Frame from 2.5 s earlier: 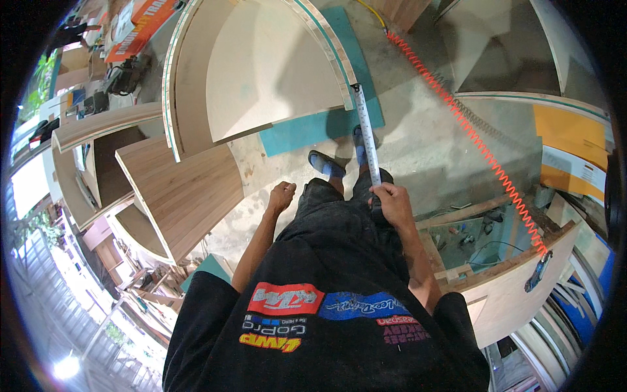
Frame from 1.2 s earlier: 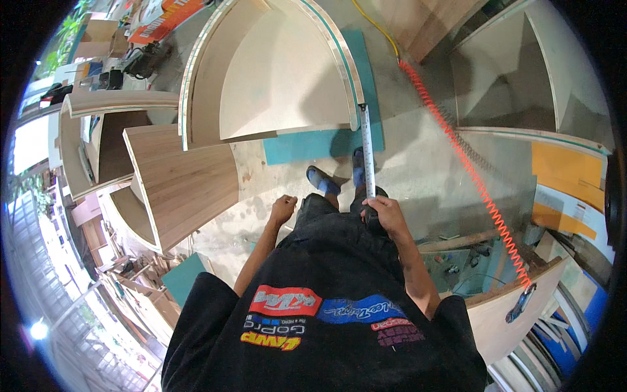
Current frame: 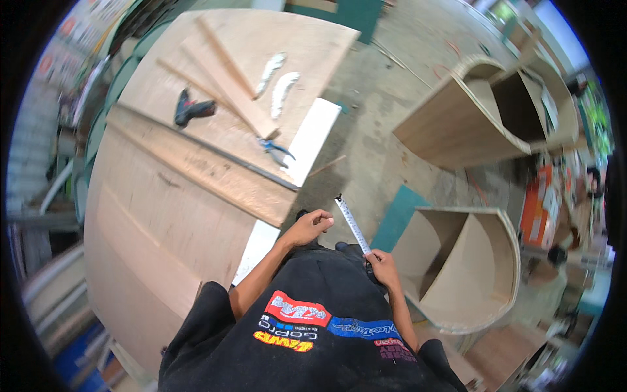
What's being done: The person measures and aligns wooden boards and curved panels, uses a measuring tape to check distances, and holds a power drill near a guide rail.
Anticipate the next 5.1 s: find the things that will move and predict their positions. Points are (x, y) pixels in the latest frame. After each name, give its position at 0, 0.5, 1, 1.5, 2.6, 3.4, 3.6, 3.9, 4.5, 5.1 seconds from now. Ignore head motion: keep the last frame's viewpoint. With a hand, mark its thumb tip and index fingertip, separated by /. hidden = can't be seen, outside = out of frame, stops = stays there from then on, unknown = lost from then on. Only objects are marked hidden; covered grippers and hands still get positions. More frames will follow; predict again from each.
black tape measure: (371, 262) (267, 215) (215, 227) (178, 245) (167, 232) (180, 247) (187, 248) (188, 249) (186, 250) (181, 250)
cordless power drill: (191, 108) (191, 108) (191, 108) (191, 108) (192, 108) (184, 104) (151, 104) (138, 111) (133, 117) (133, 118)
left hand: (330, 221)/(330, 219) (244, 215)/(252, 209) (218, 226)/(214, 224) (179, 226)/(183, 230) (173, 214)/(176, 217) (180, 237)/(182, 240) (188, 241)/(185, 244) (190, 241)/(185, 246) (187, 240)/(176, 246) (189, 195)/(179, 204)
right hand: (368, 254)/(367, 258) (261, 207)/(261, 210) (216, 208)/(218, 212) (221, 131)/(221, 129) (213, 117)/(202, 95) (185, 109)/(182, 92) (146, 114)/(152, 107) (135, 121)/(142, 115) (131, 126)/(136, 121) (134, 128)/(137, 123)

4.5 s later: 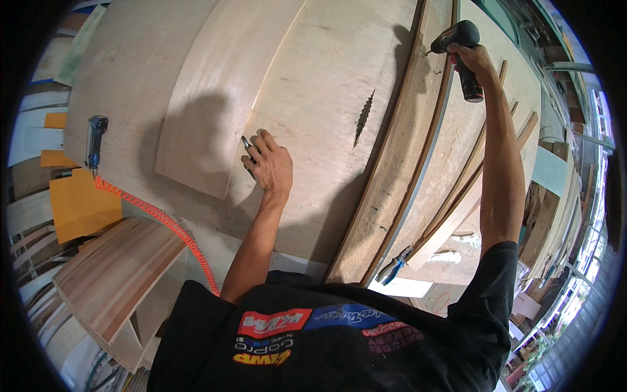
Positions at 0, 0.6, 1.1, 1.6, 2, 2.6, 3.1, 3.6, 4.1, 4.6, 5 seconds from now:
cordless power drill: (461, 53) (457, 49) (463, 46) (467, 58) (438, 241) (407, 285) (404, 261) (399, 252) (402, 250) stops
left hand: (274, 147)/(262, 133) (349, 172)/(333, 152) (376, 190)/(368, 175) (372, 188)/(368, 173) (374, 185)/(370, 172) (378, 183)/(368, 170) (379, 182)/(369, 171) (379, 183)/(369, 174) (376, 180)/(369, 171) stops
right hand: (449, 46)/(453, 53) (443, 46)/(449, 53) (444, 43)/(452, 49) (450, 50)/(456, 57) (426, 225)/(432, 221) (395, 267)/(401, 260) (389, 246)/(398, 237) (387, 244)/(396, 235) stops

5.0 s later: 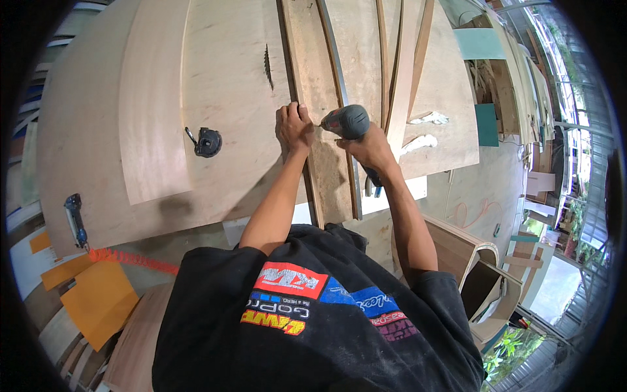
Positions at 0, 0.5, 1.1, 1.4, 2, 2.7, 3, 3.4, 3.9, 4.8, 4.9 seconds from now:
black tape measure: (208, 142) (208, 142) (208, 142) (208, 142) (208, 142) (208, 142) (208, 142) (208, 142) (205, 143) (271, 173) (268, 175)
cordless power drill: (354, 132) (377, 135) (428, 169) (421, 159) stops
long wooden saw fence with metal rail: (317, 83) (317, 83) (317, 83) (317, 83) (317, 83) (313, 70) (317, 70) (312, 71) stops
left hand: (303, 104)/(298, 107) (303, 105)/(298, 107) (305, 110)/(295, 110) (305, 112)/(294, 105) (308, 113)/(296, 104) (308, 112)/(295, 103) (308, 113)/(296, 104) (306, 113)/(294, 105) (238, 131)/(225, 122) (273, 154)/(267, 154) (270, 156)/(266, 155)
right hand: (343, 143)/(351, 134) (361, 141)/(368, 131) (422, 179)/(440, 160) (414, 167)/(436, 151) (361, 160)/(368, 149) (349, 159)/(354, 148) (350, 159)/(352, 149) (347, 157)/(349, 148) (346, 159)/(348, 146) (271, 163)/(271, 160) (271, 165)/(273, 166)

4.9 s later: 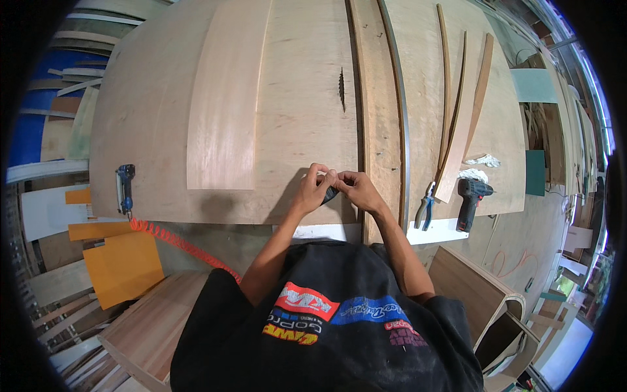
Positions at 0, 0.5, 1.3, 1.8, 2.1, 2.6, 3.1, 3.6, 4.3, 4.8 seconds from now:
black tape measure: (329, 190) (268, 137) (266, 110) stops
left hand: (333, 173)/(329, 171) (285, 126)/(283, 128) (285, 104)/(280, 107) stops
right hand: (333, 181)/(334, 182) (362, 116)/(363, 114) (396, 133)/(405, 127) (397, 133)/(405, 127) (407, 134)/(415, 123) (395, 129)/(410, 114) stops

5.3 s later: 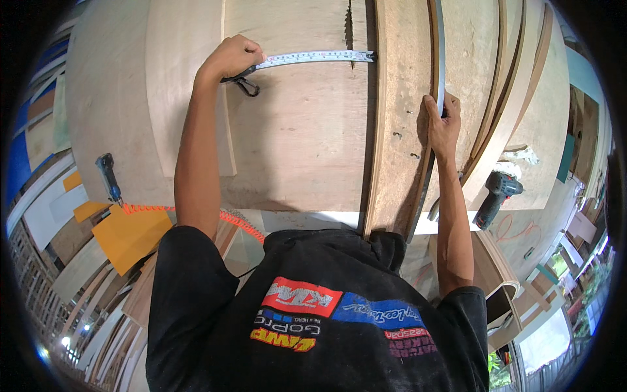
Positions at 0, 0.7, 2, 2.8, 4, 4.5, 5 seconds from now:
right hand: (428, 98)/(433, 91) (426, 101)/(434, 87) (425, 101)/(431, 88) (437, 101)/(451, 81) (429, 101)/(438, 80) (427, 108)/(435, 85) (426, 108)/(434, 84)

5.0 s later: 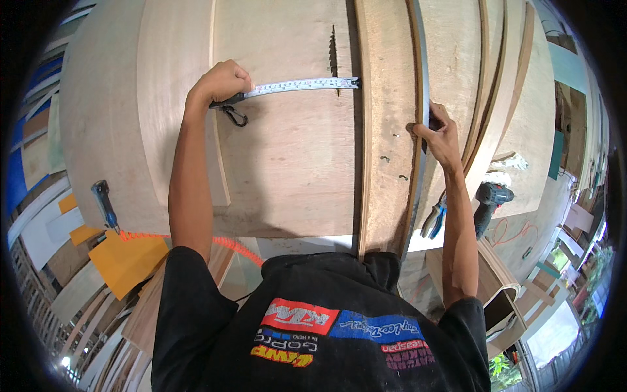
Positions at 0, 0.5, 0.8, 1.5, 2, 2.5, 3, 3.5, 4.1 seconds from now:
right hand: (412, 128)/(420, 102) (411, 126)/(418, 99) (411, 126)/(417, 99) (413, 127)/(420, 102) (416, 125)/(423, 97) (415, 126)/(424, 97) (418, 126)/(424, 97) (413, 123)/(423, 96) (426, 122)/(448, 99)

